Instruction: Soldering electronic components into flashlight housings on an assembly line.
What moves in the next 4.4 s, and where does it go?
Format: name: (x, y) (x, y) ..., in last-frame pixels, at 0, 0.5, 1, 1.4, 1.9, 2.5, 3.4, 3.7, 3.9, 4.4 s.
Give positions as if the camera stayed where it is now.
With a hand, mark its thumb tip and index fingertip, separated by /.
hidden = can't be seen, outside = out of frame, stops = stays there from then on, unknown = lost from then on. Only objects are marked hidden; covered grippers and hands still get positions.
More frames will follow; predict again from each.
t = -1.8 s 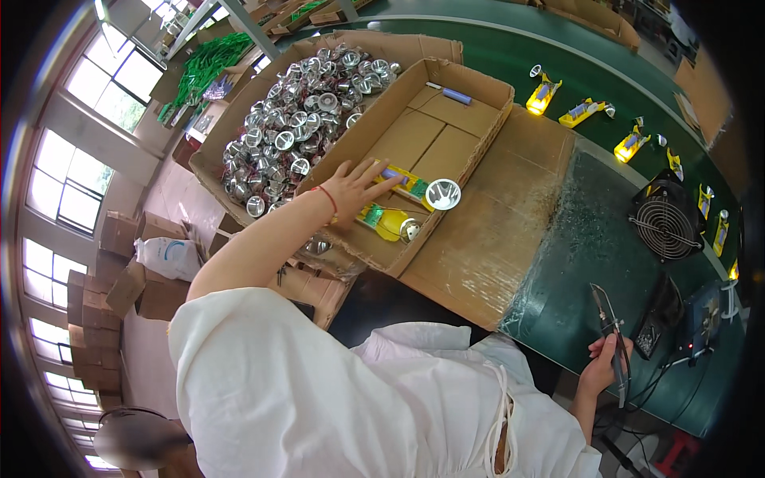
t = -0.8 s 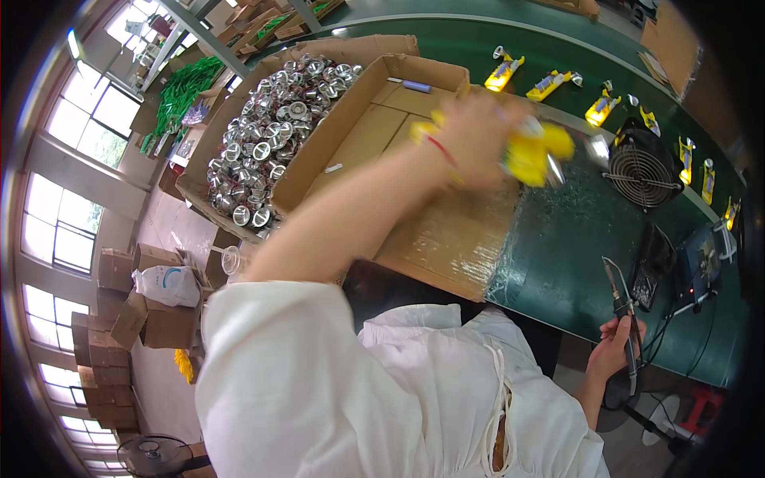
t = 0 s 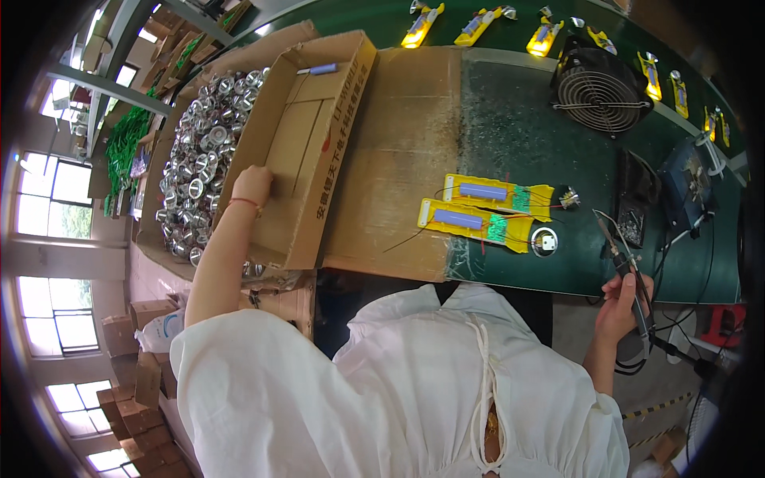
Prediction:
soldering iron with solder feeder: (629, 277) (630, 266) (654, 268) (643, 257) (635, 281) (634, 279) (609, 291) (607, 282) (589, 274) (577, 264)
yellow flashlight housing: (475, 223) (475, 223) (475, 223) (475, 223) (475, 223) (475, 223) (488, 253) stops
blue battery with wires: (323, 69) (323, 69) (323, 69) (323, 69) (334, 68) (473, 78) (536, 116) stops
small white LED strip: (271, 132) (279, 107) (332, 97) (382, 93) (447, 93) stops
small white LED strip: (304, 71) (304, 71) (363, 80) (424, 96) (528, 101) stops
left hand: (266, 175)/(264, 179) (285, 108)/(284, 99) (314, 71)/(314, 75) (416, 97)/(422, 89) (322, 60)/(325, 55) (460, 84)/(471, 73) (462, 267)/(478, 242) (476, 183)/(480, 174) (509, 195)/(513, 187) (504, 201)/(503, 197)
right hand: (632, 272)/(630, 268) (634, 264)/(633, 260) (656, 268)/(652, 270) (644, 249)/(642, 249) (635, 272)/(634, 271) (638, 275)/(634, 274) (612, 286)/(613, 284) (604, 277)/(606, 273) (580, 267)/(586, 263) (573, 258)/(576, 257)

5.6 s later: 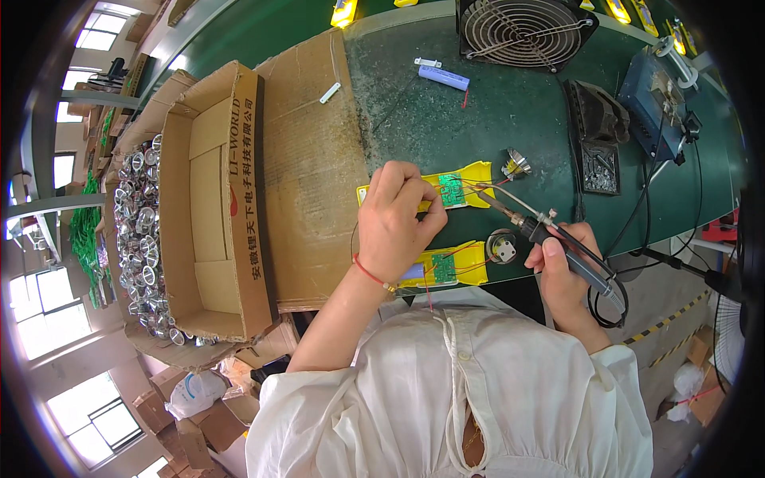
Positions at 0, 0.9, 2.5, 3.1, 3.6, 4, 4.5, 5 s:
soldering iron with solder feeder: (553, 243) (558, 250) (549, 247) (545, 248) (559, 248) (578, 233) (587, 237) (579, 225)
yellow flashlight housing: (438, 190) (438, 190) (438, 190) (438, 190) (438, 190) (404, 179) (295, 13) (294, 22)
left hand: (431, 198)/(426, 196) (430, 197)/(424, 196) (439, 206)/(437, 204) (439, 211)/(437, 210) (435, 207)/(435, 207) (351, 201)/(360, 164) (301, 28)/(280, 32) (370, 119)/(367, 103)
right hand: (547, 238)/(551, 232) (550, 245)/(553, 237) (537, 241)/(543, 233) (534, 241)/(539, 236) (555, 242)/(557, 235) (577, 226)/(578, 223) (586, 228)/(588, 229) (584, 227)/(586, 219)

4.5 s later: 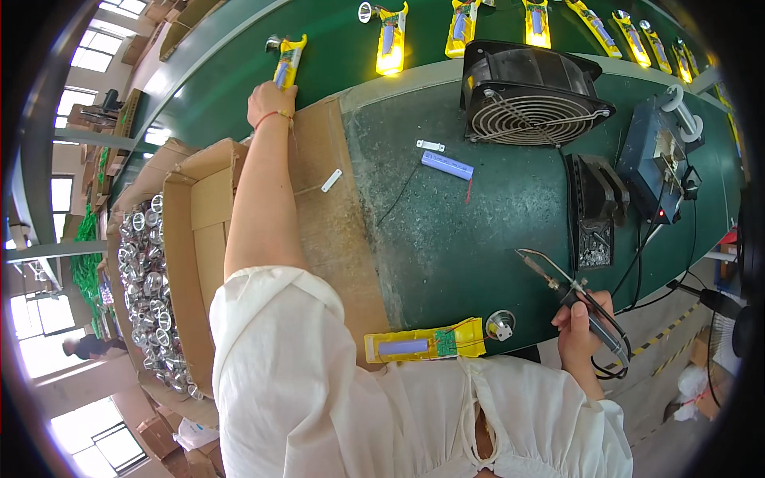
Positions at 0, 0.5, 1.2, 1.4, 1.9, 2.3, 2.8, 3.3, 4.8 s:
soldering iron with solder feeder: (578, 306) (571, 302) (526, 365) (522, 363) (523, 363) (525, 363) (524, 362) (605, 317) (534, 368)
yellow flashlight housing: (288, 63) (303, 60) (339, 53) stops
left hand: (295, 80)/(273, 83) (376, 219)/(372, 199) (429, 338)/(428, 337) (427, 334)/(426, 334) (428, 337)/(424, 337) (427, 337)/(425, 336) (425, 336)/(424, 333) (418, 337)/(417, 335) (422, 342)/(422, 339)
right hand: (578, 300)/(580, 296) (575, 305)/(577, 293) (520, 361)/(527, 349) (513, 361)/(520, 347) (514, 359)/(520, 348) (518, 361)/(524, 349) (517, 357)/(522, 346) (601, 302)/(612, 293) (524, 367)/(532, 351)

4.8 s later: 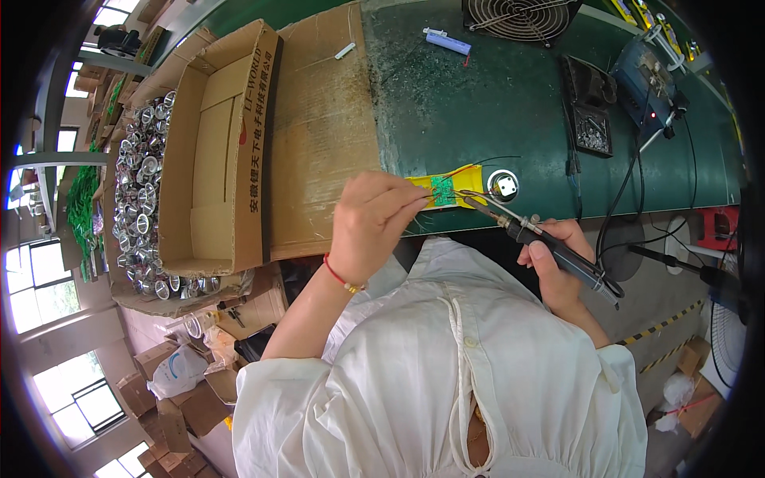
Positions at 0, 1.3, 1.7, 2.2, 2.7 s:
soldering iron with solder feeder: (544, 245) (537, 241) (626, 192) (628, 107) (630, 129)
yellow flashlight housing: (428, 191) (428, 191) (425, 197) (390, 110) outside
left hand: (417, 201)/(416, 192) (424, 209)/(425, 206) (419, 210)/(420, 204) (364, 148)/(348, 128) (325, 12)/(305, 14)
right hand: (532, 244)/(538, 230) (528, 236)/(533, 229) (619, 181)/(622, 178) (609, 96)/(614, 97) (514, 186)/(513, 167)

